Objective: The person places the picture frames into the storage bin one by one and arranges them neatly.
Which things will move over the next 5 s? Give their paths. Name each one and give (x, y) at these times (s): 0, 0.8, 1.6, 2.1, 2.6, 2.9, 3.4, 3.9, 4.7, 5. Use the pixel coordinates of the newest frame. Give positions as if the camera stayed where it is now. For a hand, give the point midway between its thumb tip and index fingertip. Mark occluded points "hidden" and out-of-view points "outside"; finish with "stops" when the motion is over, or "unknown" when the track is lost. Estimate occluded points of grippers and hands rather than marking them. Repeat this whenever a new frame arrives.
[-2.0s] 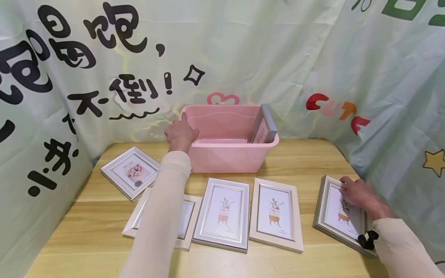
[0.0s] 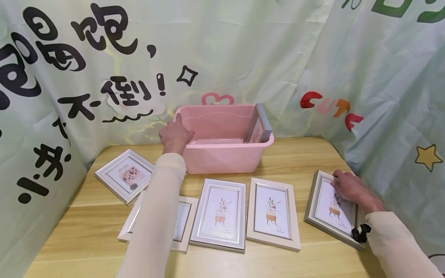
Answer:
stack of beige and gray picture frames: (336, 208) (338, 206) (338, 198) (337, 192) (337, 186) (336, 183) (337, 179) (337, 177) stops
right hand: (338, 180) (336, 174) (334, 166) (333, 159) (333, 154) (334, 152) (337, 152) (336, 153) (339, 158) (340, 158)

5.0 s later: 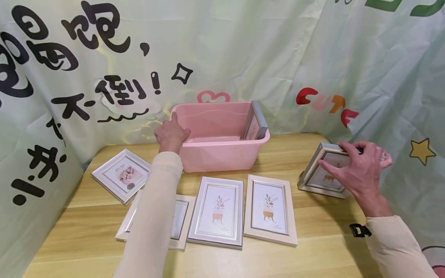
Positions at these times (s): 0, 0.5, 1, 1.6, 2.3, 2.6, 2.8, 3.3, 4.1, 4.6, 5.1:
stack of beige and gray picture frames: (334, 171) (336, 173) (335, 174) (332, 174) (332, 176) (331, 177) (331, 179) (330, 180) (319, 161) (313, 147) (314, 123)
right hand: (336, 154) (338, 166) (343, 169) (340, 164) (346, 159) (344, 160) (339, 161) (337, 158) (331, 141) (331, 123) (342, 98)

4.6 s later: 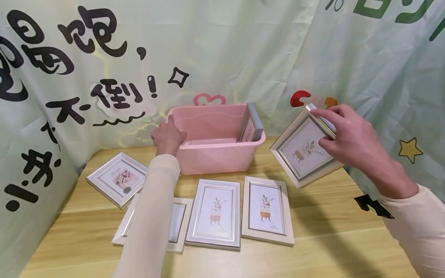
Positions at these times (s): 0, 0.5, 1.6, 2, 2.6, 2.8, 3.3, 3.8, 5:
stack of beige and gray picture frames: (307, 148) (308, 124) (295, 98) (292, 91) (276, 92) (271, 94) (261, 99) (260, 103) (255, 109)
right hand: (324, 124) (334, 100) (329, 74) (327, 67) (307, 67) (300, 69) (282, 72) (277, 74) (267, 79)

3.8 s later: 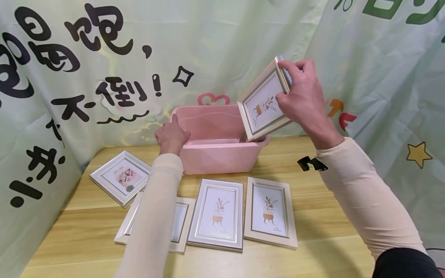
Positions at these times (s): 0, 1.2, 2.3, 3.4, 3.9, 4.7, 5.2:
stack of beige and gray picture frames: (266, 103) (261, 109) (254, 116) (249, 123) (247, 125) (244, 128) (243, 129)
right hand: (284, 74) (273, 79) (264, 90) (256, 100) (254, 102) (251, 107) (250, 111)

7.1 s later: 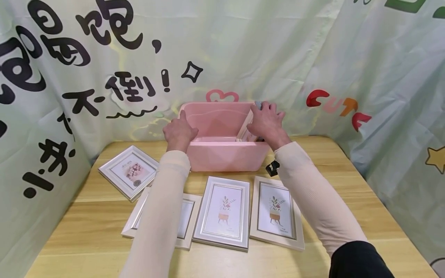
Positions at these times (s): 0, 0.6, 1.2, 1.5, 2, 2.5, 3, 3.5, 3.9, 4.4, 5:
right hand: (255, 114) (248, 114) (243, 118) (241, 122) unknown

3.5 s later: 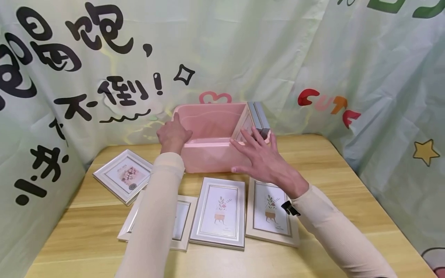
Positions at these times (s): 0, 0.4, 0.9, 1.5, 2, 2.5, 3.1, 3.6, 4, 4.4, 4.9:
right hand: (235, 155) (240, 165) unknown

